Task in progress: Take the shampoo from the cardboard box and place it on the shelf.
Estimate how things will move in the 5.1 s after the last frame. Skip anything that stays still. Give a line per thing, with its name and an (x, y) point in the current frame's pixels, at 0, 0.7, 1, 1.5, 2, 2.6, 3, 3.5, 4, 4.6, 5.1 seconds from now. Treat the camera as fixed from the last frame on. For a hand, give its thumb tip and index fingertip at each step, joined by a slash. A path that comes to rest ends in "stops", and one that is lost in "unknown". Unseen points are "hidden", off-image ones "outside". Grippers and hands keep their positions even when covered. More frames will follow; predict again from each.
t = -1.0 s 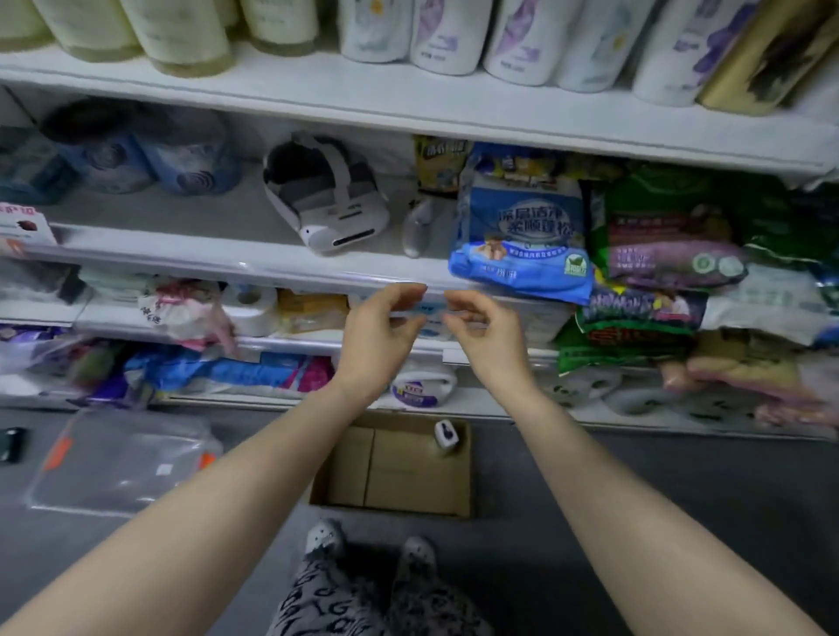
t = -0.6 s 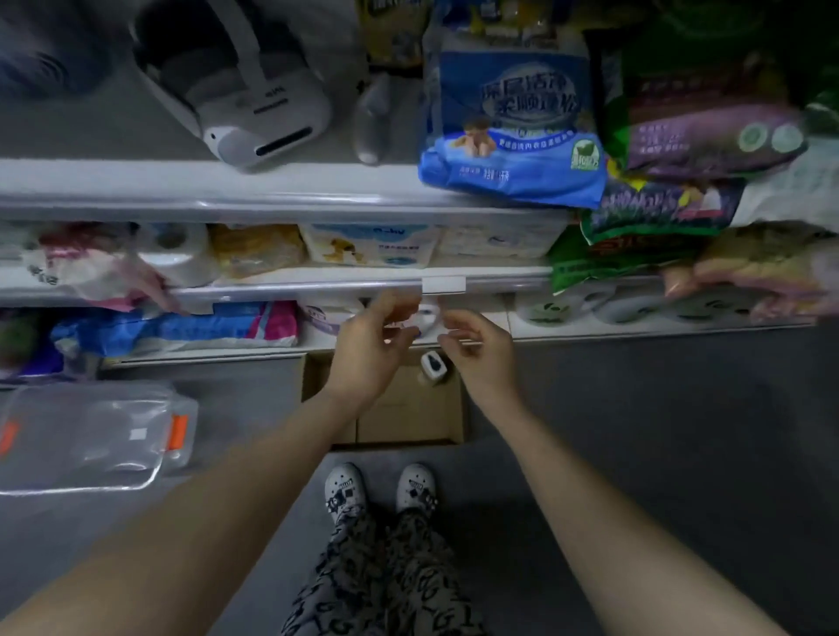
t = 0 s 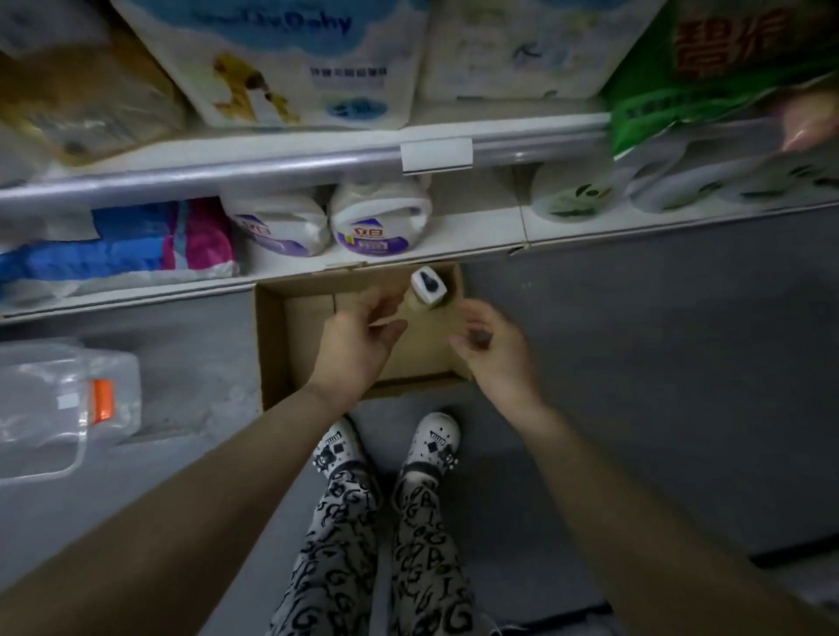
pale yellow shampoo bottle with white cap: (426, 290) (426, 290) (426, 285) (425, 288) (417, 308) (389, 318) (342, 325) hidden hidden hidden hidden
left hand: (400, 324)/(401, 289) (410, 298)/(409, 277) (412, 292)/(413, 268) (413, 296)/(418, 276) (409, 311)/(410, 290) (388, 292)/(390, 277) (344, 258)/(356, 240) unknown
right hand: (453, 339)/(453, 306) (437, 309)/(448, 281) (425, 297)/(441, 275) (423, 299)/(435, 283) (424, 311)/(433, 288) (418, 288)/(423, 270) (375, 281)/(382, 242) unknown

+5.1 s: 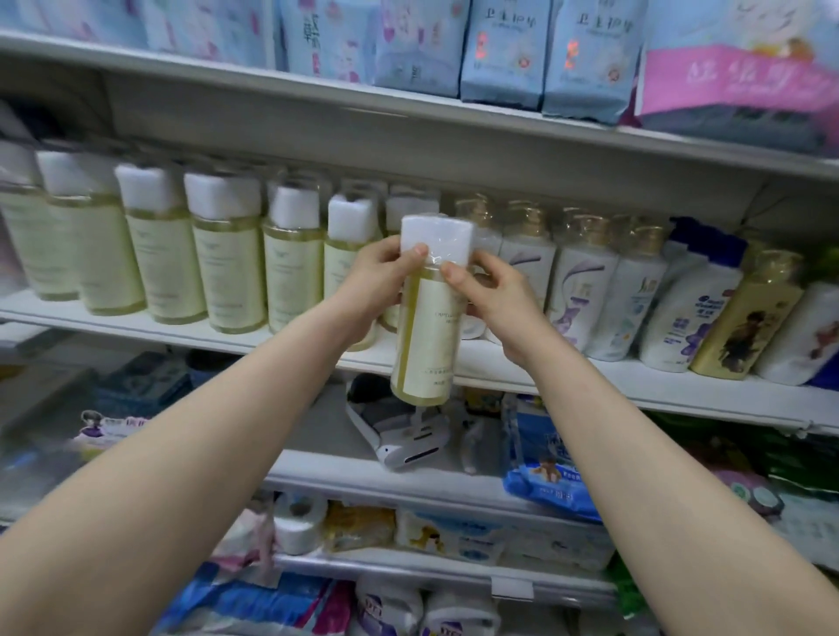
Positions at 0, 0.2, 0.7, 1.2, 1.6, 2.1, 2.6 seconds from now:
pale yellow shampoo bottle with white cap: (429, 312) (421, 301) (421, 293) (423, 292) (420, 287) (415, 282) (418, 280)
left hand: (426, 247)/(432, 248) (415, 240)/(424, 238) (426, 295)/(417, 255) (419, 313)/(395, 285) (401, 327)/(390, 289) (398, 334)/(385, 279) (405, 338)/(390, 283)
right hand: (441, 265)/(445, 255) (429, 258)/(436, 247) (430, 266)/(439, 243) (434, 329)/(450, 284) (417, 323)/(441, 291) (406, 315)/(433, 290) (408, 311)/(436, 287)

